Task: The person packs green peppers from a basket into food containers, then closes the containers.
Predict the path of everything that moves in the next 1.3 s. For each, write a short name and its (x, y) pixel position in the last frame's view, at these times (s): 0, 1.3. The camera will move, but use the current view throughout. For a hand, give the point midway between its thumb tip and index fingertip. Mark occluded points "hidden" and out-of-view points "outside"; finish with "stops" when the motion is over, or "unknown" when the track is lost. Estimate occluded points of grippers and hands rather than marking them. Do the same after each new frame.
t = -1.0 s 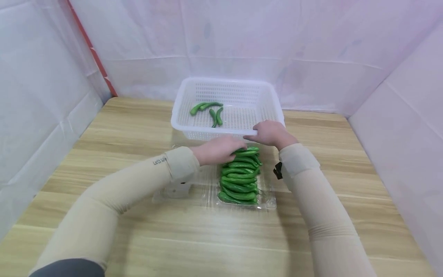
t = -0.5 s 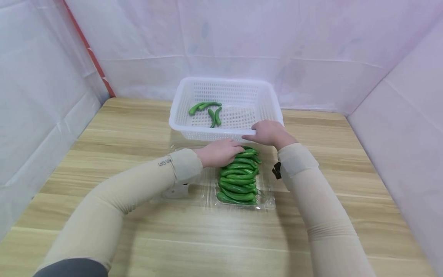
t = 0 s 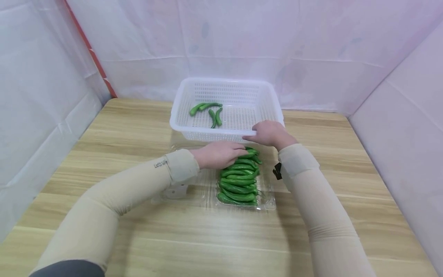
left hand: (251, 155) (223, 123)

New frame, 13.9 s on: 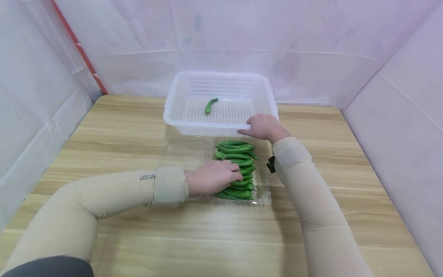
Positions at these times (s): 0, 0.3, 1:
left hand: (242, 182) (242, 187) (237, 175)

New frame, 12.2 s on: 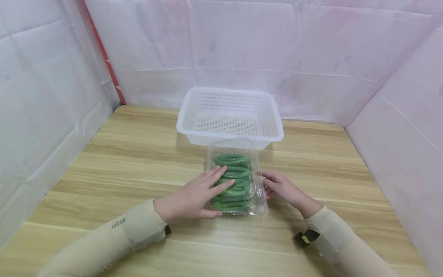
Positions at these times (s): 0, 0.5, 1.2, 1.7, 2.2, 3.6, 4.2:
clear plastic clamshell container: (235, 180) (234, 182) (233, 177) (231, 180) (230, 186) (232, 167) (232, 166)
left hand: (235, 200) (236, 203) (230, 198) (213, 186) (198, 176) (210, 186) (210, 184)
right hand: (266, 179) (265, 180) (271, 158) (273, 164) (278, 177) (273, 183) (274, 180)

